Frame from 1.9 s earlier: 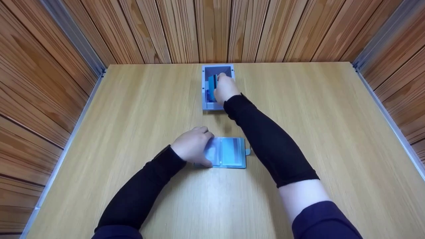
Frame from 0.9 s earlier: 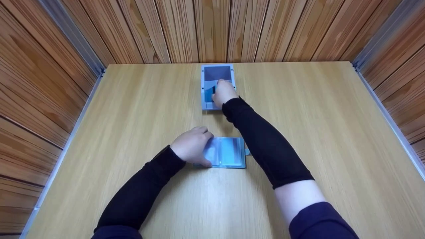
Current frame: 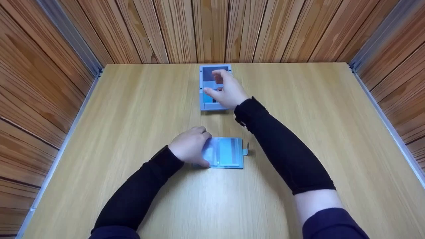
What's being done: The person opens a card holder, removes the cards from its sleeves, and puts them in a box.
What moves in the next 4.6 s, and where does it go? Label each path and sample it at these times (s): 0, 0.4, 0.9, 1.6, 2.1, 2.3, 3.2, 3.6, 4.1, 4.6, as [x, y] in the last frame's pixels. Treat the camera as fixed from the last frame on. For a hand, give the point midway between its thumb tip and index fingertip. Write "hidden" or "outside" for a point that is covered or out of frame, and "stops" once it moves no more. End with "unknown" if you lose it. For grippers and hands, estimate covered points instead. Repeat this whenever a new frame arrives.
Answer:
right hand: [212, 82] [222, 112] [230, 145] [231, 151] [231, 151] [231, 151] [231, 151] [230, 152] [231, 141] [231, 136]

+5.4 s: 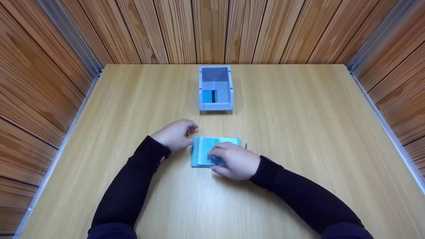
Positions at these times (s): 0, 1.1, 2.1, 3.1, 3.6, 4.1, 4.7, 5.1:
blue card with chip: [209, 151] [209, 151] [211, 152] [211, 152] [213, 152] [222, 150] [227, 142] [231, 134]
left hand: [198, 134] [210, 146] [211, 152] stops
right hand: [213, 162] [215, 167] [221, 146] [221, 146] [225, 147] [235, 146] [237, 137] [239, 128]

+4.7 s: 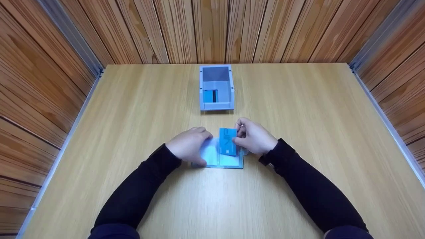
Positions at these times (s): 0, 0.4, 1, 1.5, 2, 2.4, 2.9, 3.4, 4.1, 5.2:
blue card with chip: [228, 142] [232, 134] [239, 108] [226, 82] [215, 84] [211, 94] stops
right hand: [238, 137] [240, 128] [248, 101] [234, 78] [222, 79] [219, 87] [213, 96] [227, 130] [233, 153] [233, 152]

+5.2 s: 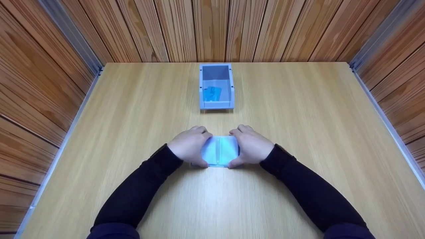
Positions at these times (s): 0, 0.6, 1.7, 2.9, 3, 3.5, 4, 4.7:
left hand: [213, 152] [213, 152] [212, 153] [203, 136] [203, 135] [209, 142] [212, 152] [214, 153]
right hand: [232, 151] [233, 153] [233, 154] [216, 157] [215, 163] [217, 169] [218, 163] [224, 152]

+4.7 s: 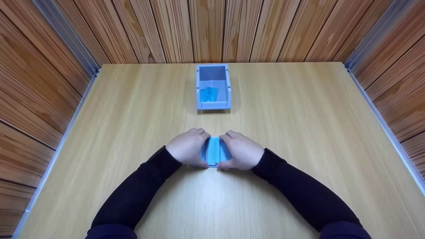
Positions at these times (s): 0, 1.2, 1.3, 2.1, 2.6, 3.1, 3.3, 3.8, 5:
blue card with black stripe: [213, 151] [221, 151] [222, 151] [226, 143] [228, 141] [233, 129] [235, 124] [229, 95] [207, 92]
right hand: [222, 152] [225, 151] [226, 151] [231, 143] [233, 137] [238, 125] [240, 121] [235, 91] [214, 86]

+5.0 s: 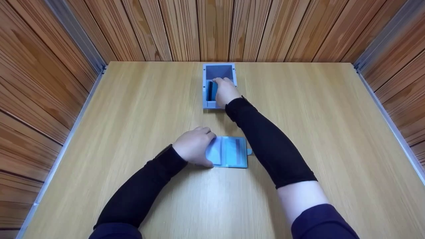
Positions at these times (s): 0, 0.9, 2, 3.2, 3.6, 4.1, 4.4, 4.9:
right hand: [220, 86] [216, 85] [238, 137] [237, 152] [237, 151] [234, 148] [230, 144] [222, 152]

